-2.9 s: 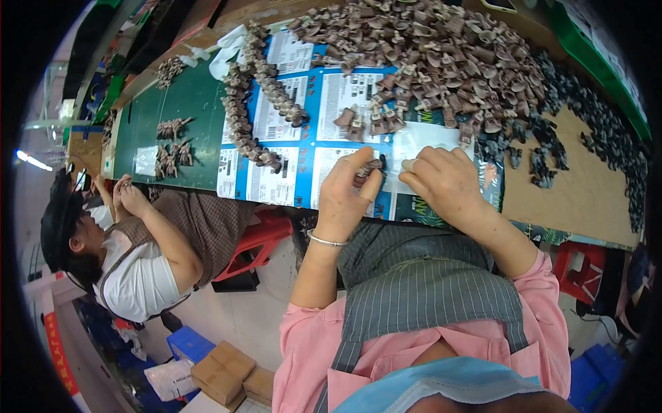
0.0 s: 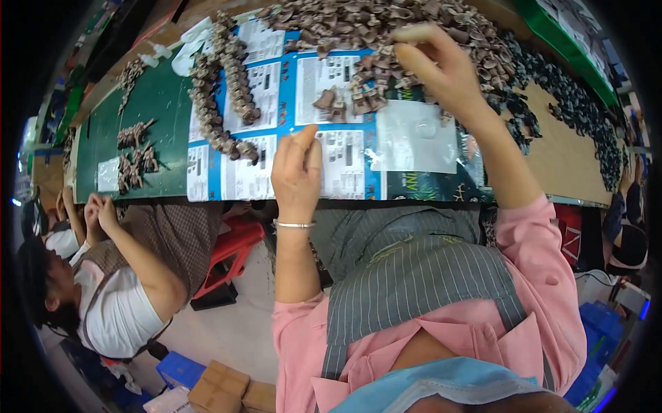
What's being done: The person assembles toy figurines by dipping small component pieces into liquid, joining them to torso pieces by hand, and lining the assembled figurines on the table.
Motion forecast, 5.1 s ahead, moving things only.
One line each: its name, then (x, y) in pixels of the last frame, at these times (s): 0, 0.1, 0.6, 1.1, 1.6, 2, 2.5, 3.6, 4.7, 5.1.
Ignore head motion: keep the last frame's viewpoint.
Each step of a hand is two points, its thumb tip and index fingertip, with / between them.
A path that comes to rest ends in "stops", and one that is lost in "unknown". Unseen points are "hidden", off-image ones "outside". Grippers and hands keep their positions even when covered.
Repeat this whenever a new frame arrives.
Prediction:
brown figurine torso: (339, 106) (331, 103) (358, 132) (359, 130) (356, 132) (366, 140) (401, 133) hidden (264, 116) (272, 109)
dark figurine legs piece: hidden hidden hidden (458, 129) (450, 128) (429, 124) (429, 121) hidden hidden hidden
left hand: (314, 144)/(314, 128) (318, 123)/(329, 104) (337, 144)/(337, 123) (344, 147)/(349, 123) (353, 151)/(338, 124) (365, 153)/(355, 127) (401, 145)/(394, 122) (347, 157)/(342, 146) (272, 115)/(243, 94) (325, 105)/(316, 75)
right hand: (398, 53)/(392, 39) (478, 93)/(474, 82) (467, 129)/(472, 118) (468, 147)/(474, 138) (457, 143)/(460, 132) (436, 138)/(443, 133) (438, 138)/(442, 126) (339, 164)/(345, 151) (569, 211)/(562, 207) (615, 324)/(610, 328)

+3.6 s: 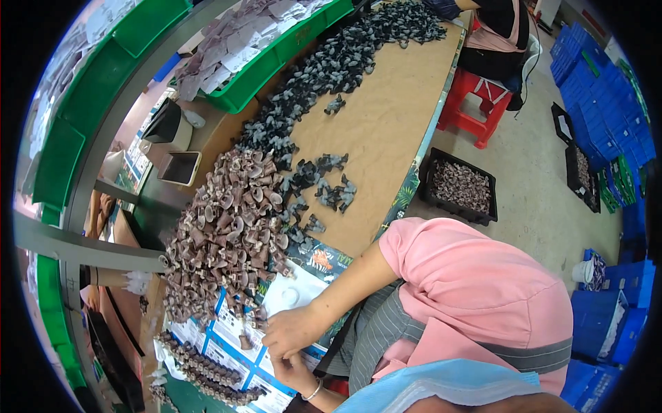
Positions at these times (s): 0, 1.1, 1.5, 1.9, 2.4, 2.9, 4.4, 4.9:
brown figurine torso: (245, 340) (245, 340) (242, 339) (250, 342) (271, 347) (270, 342) (273, 328) (261, 346)
dark figurine legs piece: hidden hidden hidden hidden (299, 223) (285, 283) (281, 321) hidden
left hand: (291, 342)/(282, 341) (240, 364)/(217, 371) (248, 335)/(225, 332) (249, 347)/(229, 343) (269, 355)/(250, 345) (267, 353)/(253, 340) (279, 330)/(259, 325) (299, 330)/(277, 328)
right hand: (287, 358)/(281, 350) (392, 240)/(388, 237) (575, 247)/(577, 245) (557, 263)/(561, 278) (305, 221)/(296, 212) (300, 281)/(291, 275) (300, 320)/(288, 318) (292, 338)/(283, 337)

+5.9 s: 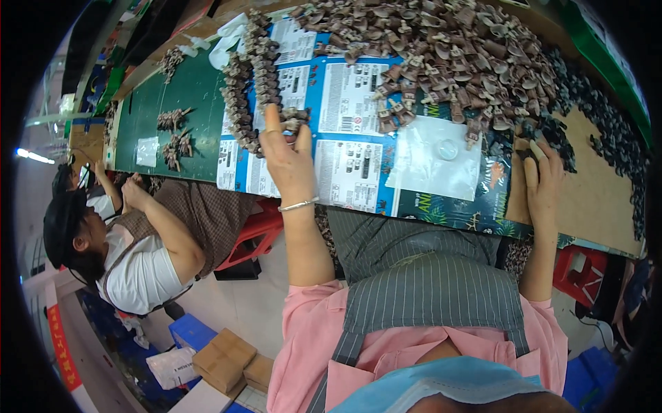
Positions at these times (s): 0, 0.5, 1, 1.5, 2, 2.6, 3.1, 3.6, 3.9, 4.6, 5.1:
brown figurine torso: (387, 121) (388, 110) (377, 144) (379, 147) (375, 151) (387, 153) (433, 150) (420, 153) (372, 164) (321, 135) (289, 119)
dark figurine legs piece: hidden hidden (490, 181) (482, 192) (471, 159) (447, 145) (463, 147) (436, 157) hidden hidden hidden
left hand: (306, 128)/(272, 107) (378, 126)/(368, 96) (360, 149)/(367, 128) (370, 158)/(371, 134) (368, 162)/(362, 139) (383, 165)/(378, 141) (425, 160)/(422, 138) (408, 163)/(407, 139) (373, 172)/(372, 148) (390, 173)/(383, 149) (300, 123)/(268, 97)
right hand: (528, 159)/(535, 142) (507, 169)/(506, 153) (496, 187)/(500, 175) (491, 196)/(494, 180) (475, 174)/(483, 166) (455, 160)/(462, 153) (468, 163)/(473, 151) (437, 181)/(445, 168) (391, 180)/(397, 169) (396, 174)/(394, 161) (514, 156)/(516, 148)

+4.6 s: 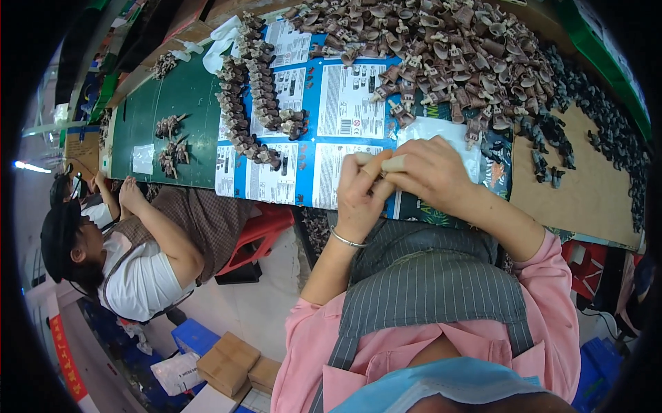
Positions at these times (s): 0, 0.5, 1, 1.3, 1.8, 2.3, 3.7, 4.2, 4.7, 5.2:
brown figurine torso: (318, 139) (285, 123) (279, 102) hidden hidden hidden hidden hidden hidden hidden
brown figurine torso: (403, 116) (403, 116) (403, 116) (403, 116) (372, 133) (351, 150) (415, 156) (434, 164) (380, 162) hidden
dark figurine legs piece: hidden hidden hidden hidden (484, 144) (489, 154) (450, 146) (458, 157) hidden hidden
left hand: (390, 175)/(383, 151) (297, 126)/(264, 101) (289, 106)/(258, 81) (332, 109)/(324, 82) (383, 151)/(388, 128) (359, 161)/(341, 128) (408, 168)/(408, 140) (431, 176)/(428, 144) (394, 164)/(384, 134) (404, 179)/(399, 149)
right hand: (397, 178)/(395, 165) (513, 155)/(516, 147) (504, 157)/(509, 149) (506, 157)/(512, 149) (485, 158)/(492, 149) (501, 160)/(508, 152) (460, 161)/(467, 153) (467, 169)/(467, 156) (411, 176)/(421, 176) (398, 177)/(402, 168)

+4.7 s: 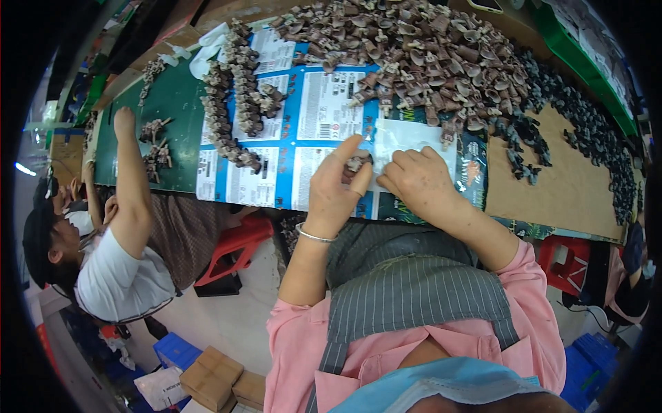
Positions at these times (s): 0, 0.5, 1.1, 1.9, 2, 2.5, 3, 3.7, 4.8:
brown figurine torso: (356, 165) hidden hidden (264, 94) (264, 96) hidden hidden hidden hidden
brown figurine torso: (363, 96) (363, 96) (363, 96) (363, 96) (363, 96) (363, 96) (332, 109) (331, 142) (353, 156)
dark figurine legs piece: hidden hidden hidden hidden hidden hidden hidden (480, 151) (434, 145)
left hand: (369, 168)/(359, 138) (380, 183)/(374, 153) (375, 174)/(367, 147) (275, 96)/(255, 75) (276, 97)/(257, 74) (346, 128)/(339, 100) (334, 117)/(324, 94) (315, 149)/(314, 127) (339, 166)/(338, 144)
right hand: (387, 179)/(396, 179) (374, 180)/(377, 170) (375, 175)/(373, 162) (473, 171)/(477, 163) (480, 168)/(485, 159) (482, 150)/(482, 137) (520, 158)/(521, 149) (490, 160)/(489, 148) (440, 164)/(446, 155)

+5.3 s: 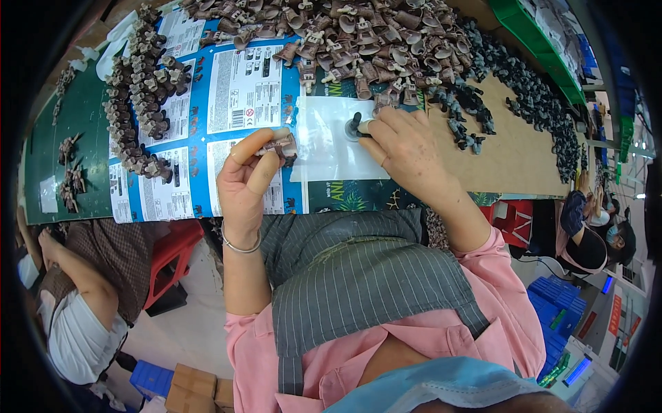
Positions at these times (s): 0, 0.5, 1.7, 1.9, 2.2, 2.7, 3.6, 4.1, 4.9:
brown figurine torso: (281, 145) (302, 145) hidden hidden (273, 149) (180, 88) hidden hidden hidden
dark figurine legs piece: (355, 126) (372, 123) hidden hidden hidden hidden hidden hidden hidden
brown figurine torso: (307, 74) (307, 74) (307, 74) (307, 74) (307, 74) (294, 87) (273, 109) (265, 120) (256, 130)
left hand: (274, 160)/(268, 130) (295, 157)/(287, 129) (297, 163)/(290, 137) (295, 168)/(287, 143) (282, 152)/(271, 128) (197, 90)/(164, 66) (250, 113)/(237, 91) (271, 131)/(257, 103) (259, 145)/(244, 114)
right hand: (367, 143)/(371, 132) (383, 136)/(380, 126) (289, 167)/(288, 154) (286, 167)/(287, 158) (298, 166)/(295, 154) (455, 135)/(462, 122) (426, 154)/(434, 141) (418, 157)/(434, 144) (426, 152)/(431, 128)

